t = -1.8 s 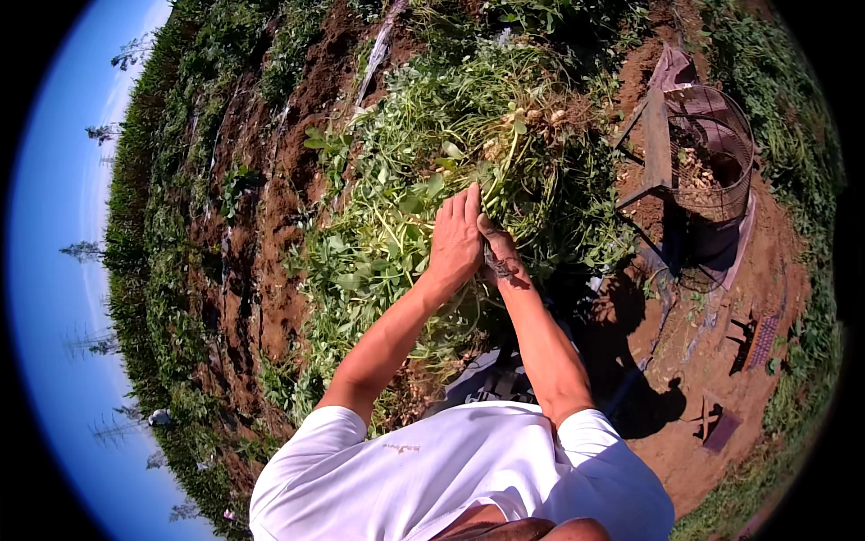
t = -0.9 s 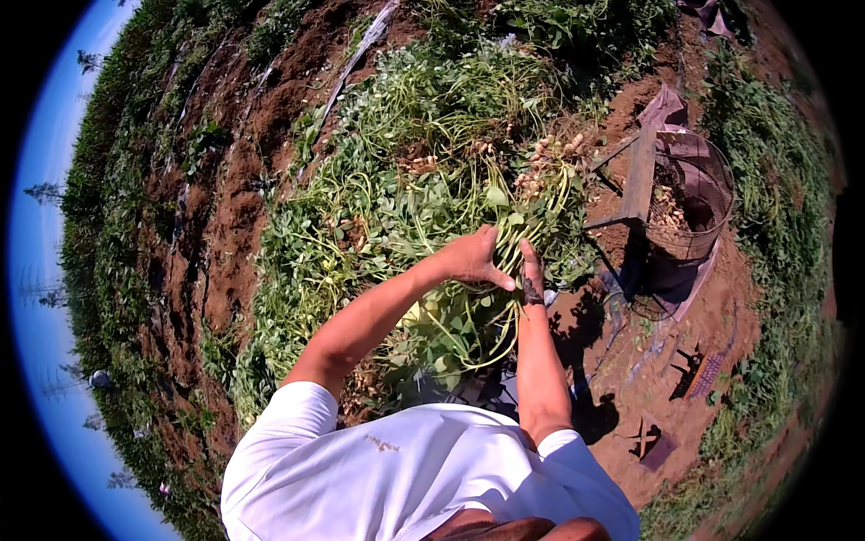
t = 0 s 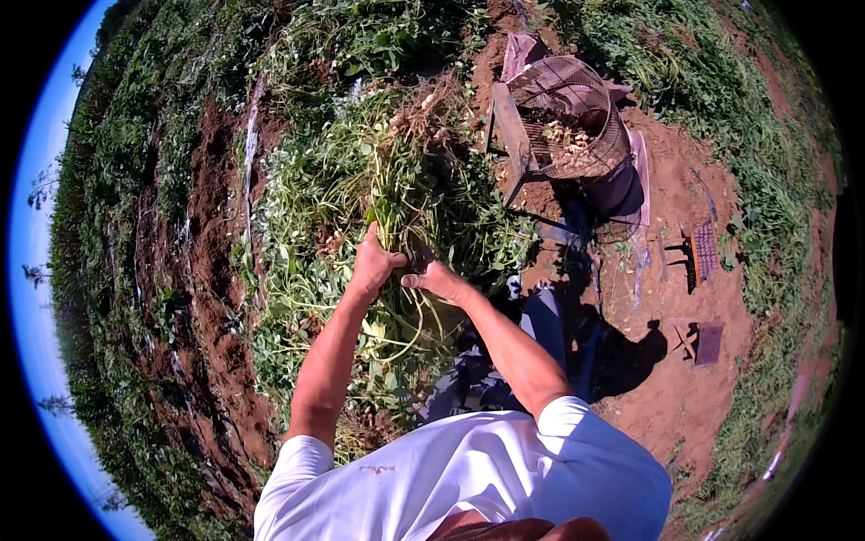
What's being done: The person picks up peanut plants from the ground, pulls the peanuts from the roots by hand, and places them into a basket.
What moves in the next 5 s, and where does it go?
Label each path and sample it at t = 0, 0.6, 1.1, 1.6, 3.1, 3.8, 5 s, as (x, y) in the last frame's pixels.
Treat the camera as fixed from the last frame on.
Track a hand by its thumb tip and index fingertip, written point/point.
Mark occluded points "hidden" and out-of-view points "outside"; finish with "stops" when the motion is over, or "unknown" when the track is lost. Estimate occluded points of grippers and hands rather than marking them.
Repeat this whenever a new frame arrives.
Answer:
bunch of peanut plants: (399, 216) (442, 149) (428, 123) (355, 16) (485, 35) (481, 151) (463, 108)
left hand: (410, 257)/(396, 228) (472, 178)/(454, 163) (440, 134)/(430, 125) outside (483, 58)/(471, 35) (474, 157)/(483, 138) (447, 153)/(415, 102)
right hand: (402, 282)/(400, 249) (469, 235)/(468, 190) (455, 214)/(460, 171) (381, 163)/(418, 110) (527, 459)/(528, 455) (586, 421)/(586, 416) (421, 183)/(435, 175)

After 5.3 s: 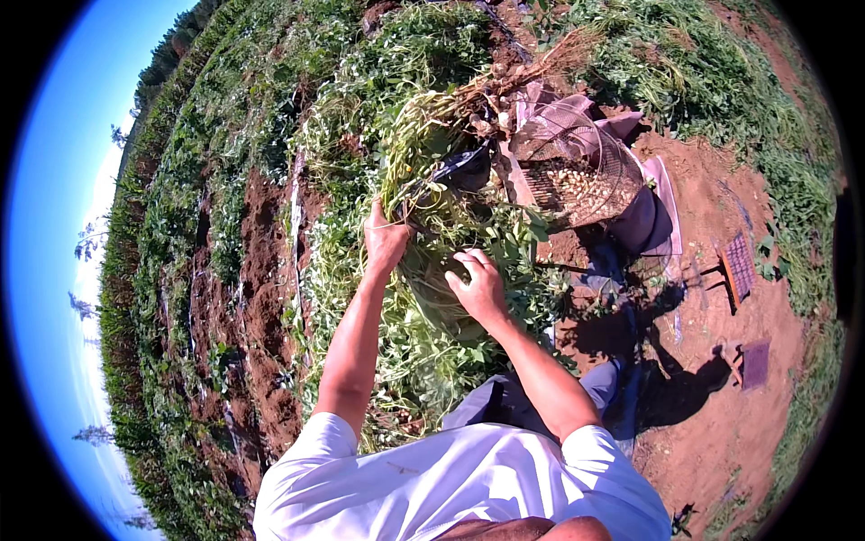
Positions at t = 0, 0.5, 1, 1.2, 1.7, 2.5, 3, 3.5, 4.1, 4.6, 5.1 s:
bunch of peanut plants: (426, 189) (397, 198) (353, 230) (353, 241) (377, 215) (395, 219) (430, 218) (319, 137) (475, 149) (486, 211) (452, 166)
left hand: (412, 219)/(393, 197) (396, 212)/(385, 187) (353, 255)/(338, 234) (368, 257)/(340, 243) (377, 239)/(370, 222) (411, 273)/(350, 231) (415, 248)/(383, 209) (334, 143)/(318, 128) (454, 161)/(446, 119) (464, 220)/(465, 190) (429, 195)/(416, 149)
right hand: (450, 279)/(461, 245) (416, 257)/(412, 234) (394, 255)/(386, 234) (390, 263)/(381, 243) (397, 237)/(394, 238) (395, 247)/(393, 227) (424, 266)/(431, 273) (415, 268)/(431, 226) (667, 427)/(670, 423) (615, 449)/(619, 442) (625, 282)/(624, 272)

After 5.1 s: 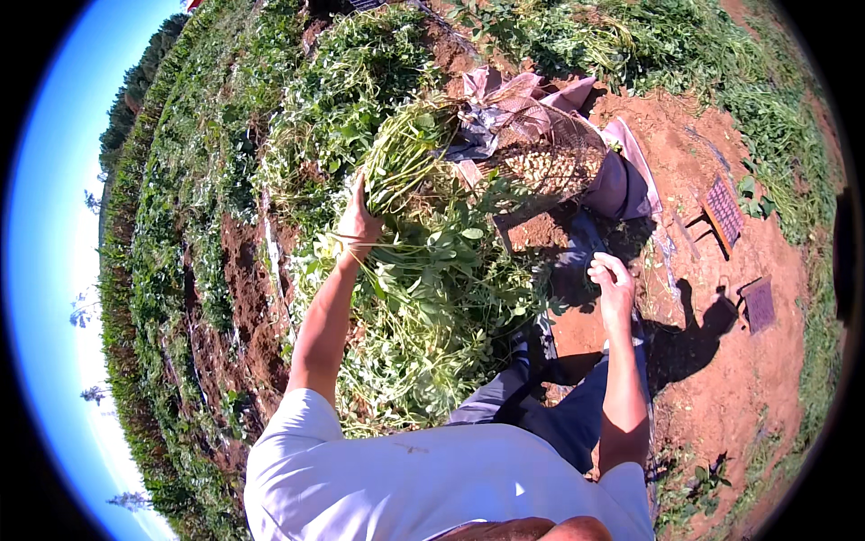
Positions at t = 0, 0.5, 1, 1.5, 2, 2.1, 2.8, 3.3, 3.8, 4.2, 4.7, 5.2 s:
bunch of peanut plants: (399, 183) (370, 262) (390, 256) (362, 285) (390, 284) (399, 284) (406, 284) (411, 285) (419, 279) (411, 301) (412, 283) (397, 296)
left hand: (382, 217)/(358, 175) (349, 312)/(330, 273) (369, 321)/(352, 278) (344, 363)/(325, 327) (371, 364)/(353, 327) (382, 358)/(369, 321) (382, 361)/(373, 324) (393, 360)/(384, 322) (398, 358)/(385, 319) (400, 379)/(370, 347) (405, 364)/(380, 332) (394, 370)/(357, 350)
right hand: (599, 265)/(597, 255) (453, 205)/(460, 189) (476, 163)/(472, 163) (502, 142)/(502, 127) (459, 152)/(465, 159) (469, 145)/(474, 152) (434, 203)/(438, 192) (437, 207)/(444, 200) (444, 183)/(447, 187) (491, 141)/(486, 133) (457, 178)/(460, 179) (492, 118)/(486, 109)

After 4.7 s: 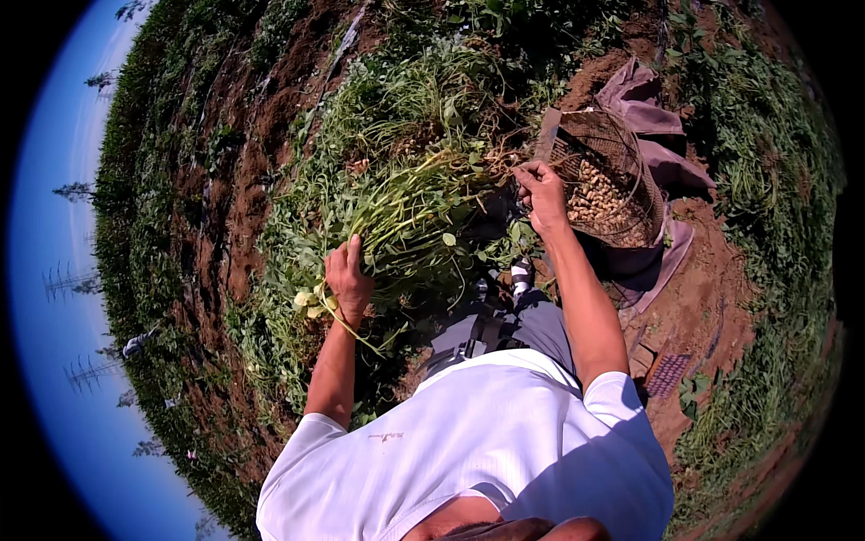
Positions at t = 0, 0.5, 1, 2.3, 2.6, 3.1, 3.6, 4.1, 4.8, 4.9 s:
bunch of peanut plants: (408, 216) (394, 209) (399, 218) (380, 194) (404, 197) (438, 188) (473, 197) (504, 214) (525, 230) (526, 230)
left hand: (359, 260)/(357, 235) (349, 255)/(332, 231) (343, 253)/(339, 236) (340, 244)/(328, 212) (384, 241)/(393, 226) (427, 255)/(426, 228) (476, 235)/(460, 182) (492, 245)/(489, 208) (526, 222)/(522, 213) (525, 220)/(522, 210)
right hand: (517, 170)/(519, 171) (596, 152)/(601, 139) (493, 175)/(484, 166) (479, 187)/(487, 178) (476, 160)/(469, 163) (502, 190)/(487, 179) (525, 193)/(505, 179) (546, 175)/(539, 174) (564, 203)/(556, 199) (563, 203)/(555, 199)

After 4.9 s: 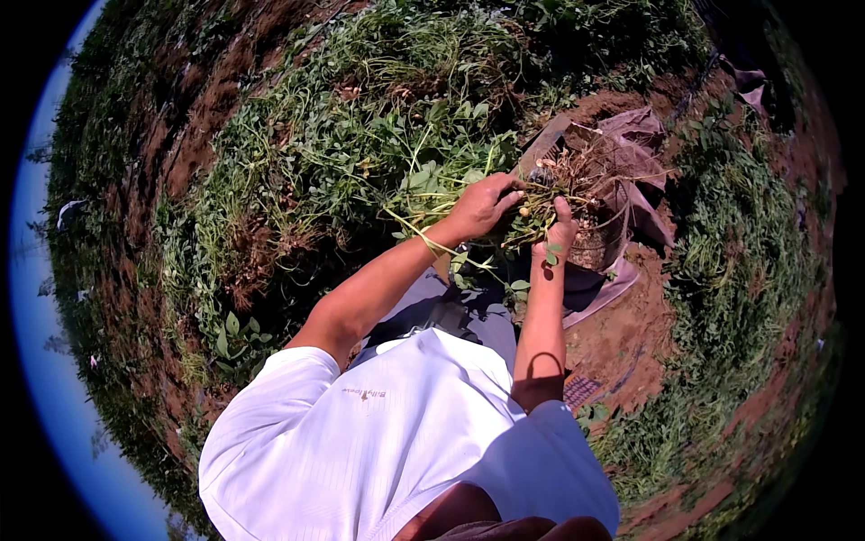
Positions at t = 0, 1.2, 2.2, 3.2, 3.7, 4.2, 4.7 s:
bunch of peanut plants: (514, 210) (520, 228) (514, 235) (516, 279) (518, 281) (519, 269) (532, 298)
left hand: (521, 200)/(520, 190) (522, 220)/(528, 209) (526, 207)/(516, 209) (555, 217)/(563, 241) (550, 239)/(554, 229) (547, 217)/(542, 215) (586, 218)/(583, 212)
right hand: (557, 199)/(549, 193) (548, 237)/(562, 225) (539, 243)/(557, 239) (561, 300)/(562, 290) (563, 303)/(566, 283) (548, 277)/(566, 257) (570, 323)/(574, 308)

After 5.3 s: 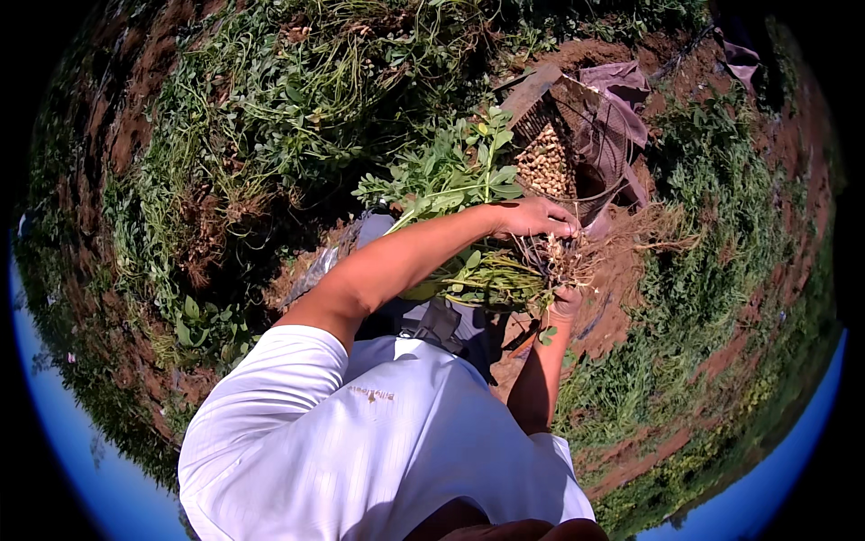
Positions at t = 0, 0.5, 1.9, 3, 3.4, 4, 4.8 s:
bunch of peanut plants: (507, 264) (503, 257) (496, 206) (414, 207) (495, 208) (279, 178) (151, 248)
left hand: (574, 235)/(576, 231) (567, 223)/(563, 224) (481, 243)/(483, 167) (413, 91)/(407, 82) (509, 125)/(516, 80) (258, 198)/(248, 144) (127, 277)/(127, 258)
right hand: (553, 288)/(559, 259) (549, 278)/(558, 246) (501, 207)/(522, 178) (418, 228)/(438, 193) (490, 229)/(515, 199) (327, 197)/(336, 128) (187, 287)/(150, 275)

